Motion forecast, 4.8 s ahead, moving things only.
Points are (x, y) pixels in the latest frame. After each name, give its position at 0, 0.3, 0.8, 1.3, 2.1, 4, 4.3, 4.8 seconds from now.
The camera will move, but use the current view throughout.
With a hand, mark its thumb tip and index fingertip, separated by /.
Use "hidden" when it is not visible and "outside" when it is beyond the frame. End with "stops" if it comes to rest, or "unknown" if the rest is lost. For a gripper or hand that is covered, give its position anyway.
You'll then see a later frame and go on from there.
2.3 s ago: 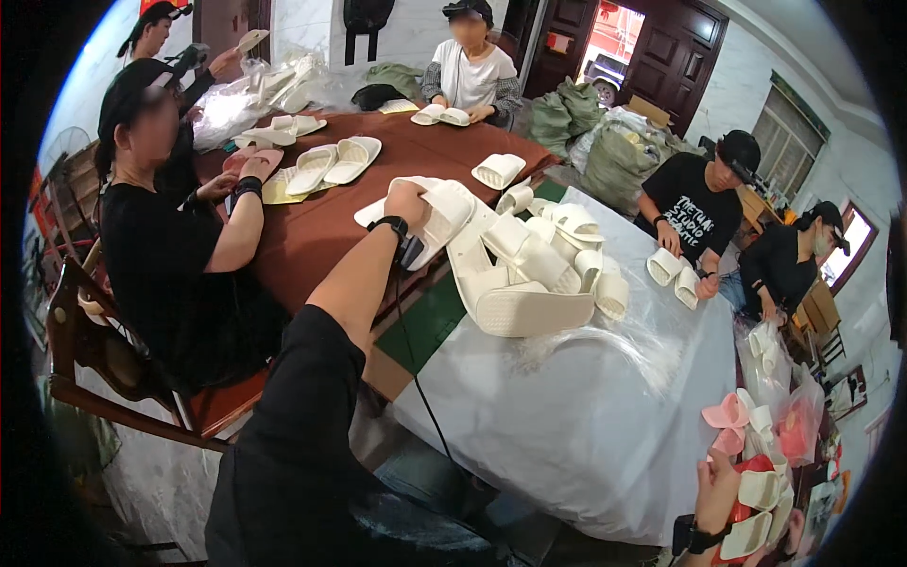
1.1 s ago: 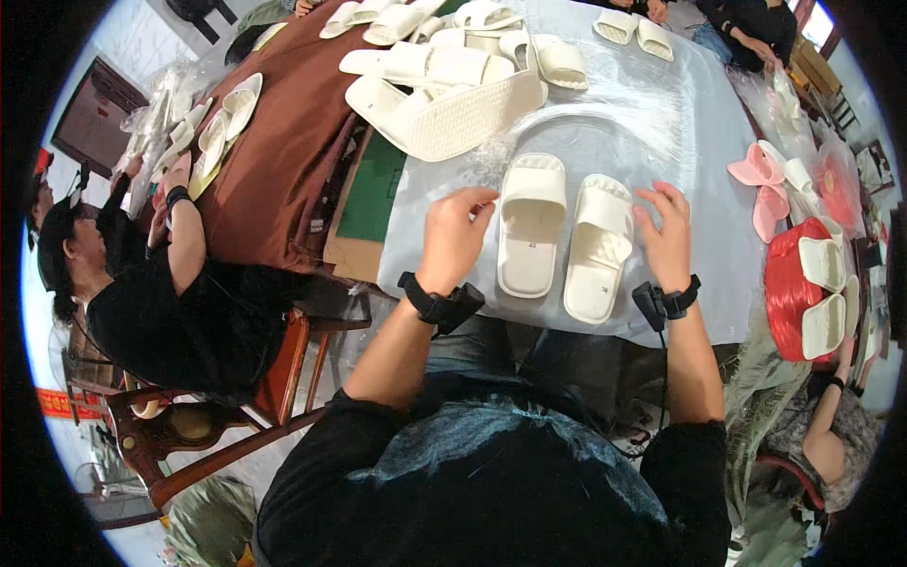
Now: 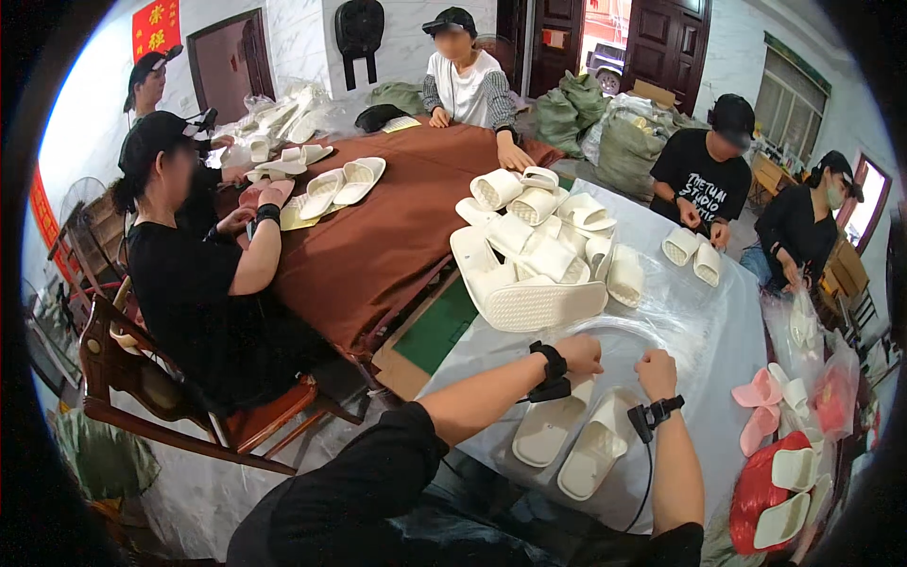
thin clear plastic tie: hidden hidden (623, 348) (625, 368) (622, 370) (620, 367) (615, 365) (621, 369)
left hand: (599, 372)/(592, 367) (607, 377)/(604, 370) (623, 344)/(619, 345) (617, 370)/(615, 368) stops
right hand: (638, 364)/(642, 366) (650, 369)/(650, 375) (632, 358)/(632, 350) (631, 363)/(631, 366) (629, 366)/(630, 367) (623, 368)/(625, 368) (619, 367)/(620, 368) (631, 366)/(632, 369)

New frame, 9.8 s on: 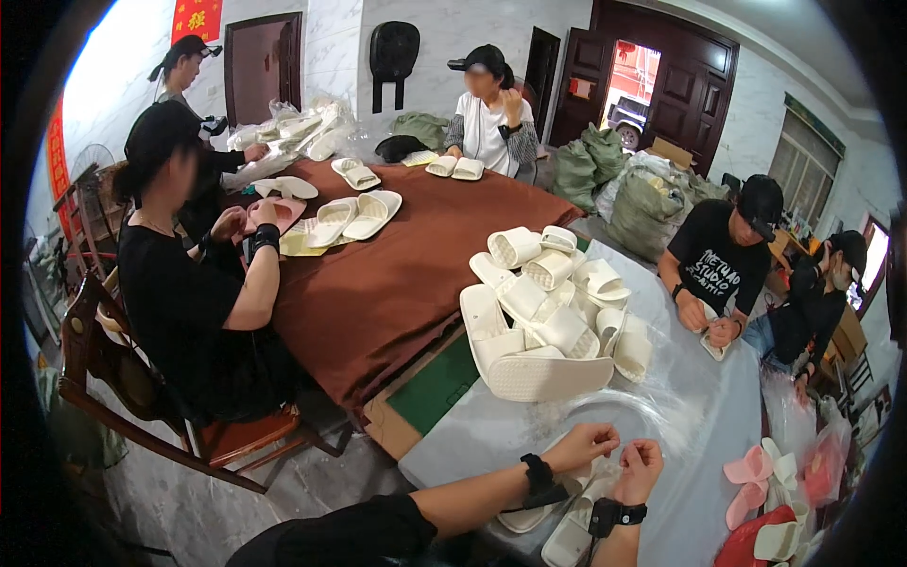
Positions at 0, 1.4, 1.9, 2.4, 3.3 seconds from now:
white slide slipper: (577, 527) (577, 527) (577, 527) (577, 527) (607, 506)
right hand: (631, 446)/(636, 444) (615, 439)/(617, 441) (615, 442)/(620, 443) (620, 443)/(622, 443) (565, 524)/(572, 510)

